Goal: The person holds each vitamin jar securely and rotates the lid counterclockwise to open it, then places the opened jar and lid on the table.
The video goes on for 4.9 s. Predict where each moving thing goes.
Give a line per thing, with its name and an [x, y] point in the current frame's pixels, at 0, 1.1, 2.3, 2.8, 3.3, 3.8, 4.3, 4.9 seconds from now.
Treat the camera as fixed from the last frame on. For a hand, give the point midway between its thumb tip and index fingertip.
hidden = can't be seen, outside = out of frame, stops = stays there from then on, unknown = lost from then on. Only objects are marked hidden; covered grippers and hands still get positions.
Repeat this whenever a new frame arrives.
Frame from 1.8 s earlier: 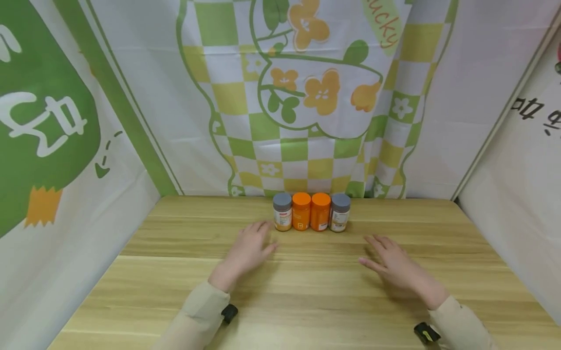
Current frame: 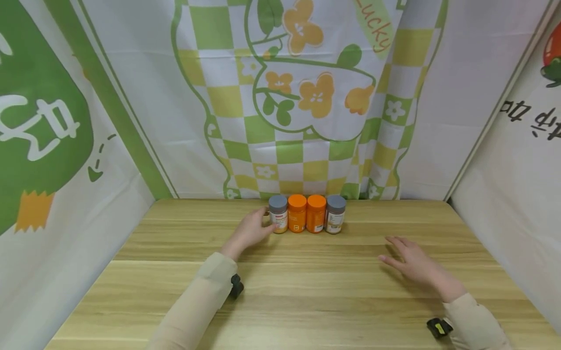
gray vitamin jar with white and orange label: [279, 219] [278, 219] [275, 218] [276, 220] [276, 222] [278, 225] [283, 231] [290, 232]
gray jar lid with orange rim: [278, 201] [278, 201] [275, 200] [275, 200] [275, 202] [280, 207] [288, 213] [299, 219]
left hand: [267, 215] [273, 215] [270, 216] [270, 219] [269, 221] [272, 225] [276, 232] [282, 234]
right hand: [374, 244] [380, 247] [368, 246] [363, 245] [355, 245] [348, 244] [342, 244] [331, 241]

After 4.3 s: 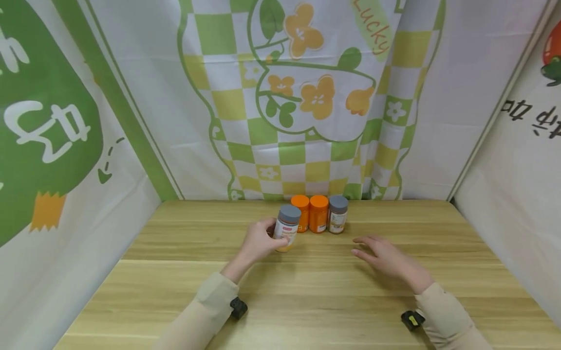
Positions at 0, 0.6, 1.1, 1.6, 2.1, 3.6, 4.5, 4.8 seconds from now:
gray vitamin jar with white and orange label: [286, 230] [293, 231] [297, 232] [301, 235] [304, 238] [309, 244] stops
gray jar lid with orange rim: [290, 213] [301, 218] [306, 220] [311, 225] [316, 230] [325, 234] stops
left hand: [279, 231] [285, 233] [287, 235] [291, 238] [293, 241] [301, 245] stops
right hand: [344, 243] [333, 241] [323, 237] [317, 234] [313, 233] [308, 229] stops

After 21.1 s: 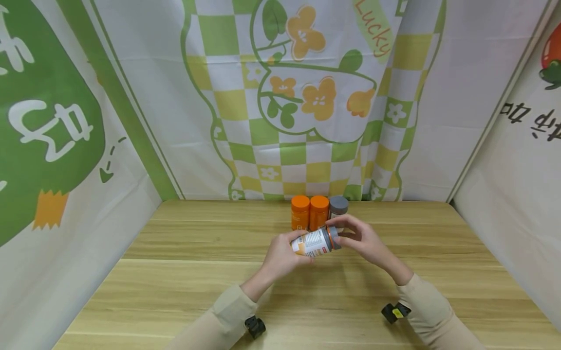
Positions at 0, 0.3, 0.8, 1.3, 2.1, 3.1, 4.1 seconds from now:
gray jar lid with orange rim: [334, 237] [335, 239] [335, 240] [334, 238] [334, 237] [337, 234] [343, 228]

